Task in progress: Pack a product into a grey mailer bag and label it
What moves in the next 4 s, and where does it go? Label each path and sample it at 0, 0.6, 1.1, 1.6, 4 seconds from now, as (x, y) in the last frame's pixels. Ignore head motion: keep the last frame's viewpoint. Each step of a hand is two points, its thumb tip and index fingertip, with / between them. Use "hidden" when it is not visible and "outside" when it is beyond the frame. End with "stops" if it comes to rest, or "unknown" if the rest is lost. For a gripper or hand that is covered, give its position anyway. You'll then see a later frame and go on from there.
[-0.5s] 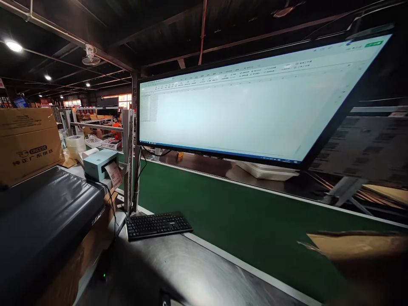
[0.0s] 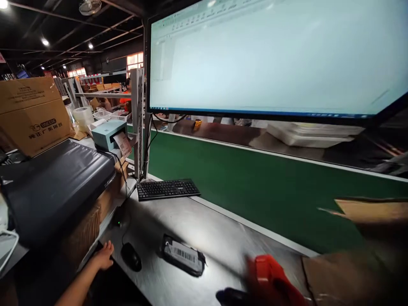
black handheld barcode scanner: hidden (141, 167) (146, 172) (155, 174) outside
grey plastic mailer bag: (57, 180) (57, 180) (57, 180) (60, 183) (181, 231)
left hand: (110, 269)/(112, 247) (111, 225)/(115, 212) (76, 208)/(81, 187) (76, 203)/(82, 193) (186, 242)/(187, 240)

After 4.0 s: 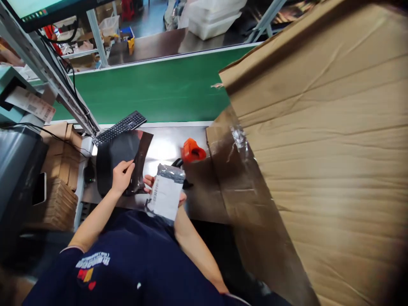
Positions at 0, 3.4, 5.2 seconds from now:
grey plastic mailer bag: (122, 160) (149, 168) (148, 168)
left hand: (134, 164)/(136, 161) (131, 205)/(127, 206) (122, 195)/(130, 186)

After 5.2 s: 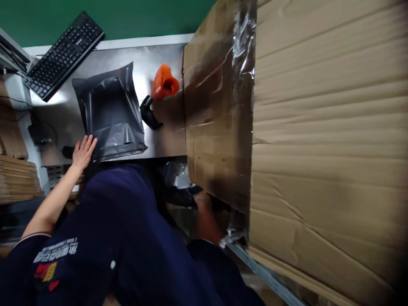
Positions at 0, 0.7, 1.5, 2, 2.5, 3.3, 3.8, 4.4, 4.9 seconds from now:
grey plastic mailer bag: (112, 115) (113, 119) (112, 133) (113, 128) (113, 127) (115, 127) (115, 127) (115, 128) (112, 126)
white printed shipping label: outside outside outside outside outside outside outside (59, 72) (112, 135)
left hand: (89, 151)/(96, 139) (88, 152)/(99, 144) (78, 137)/(83, 138) (84, 133)/(80, 130) (110, 132)/(100, 116) unknown
right hand: (184, 187)/(186, 186) (146, 141)/(134, 138) (138, 123)/(135, 123) (136, 122)/(139, 128) (115, 127)/(117, 114) unknown

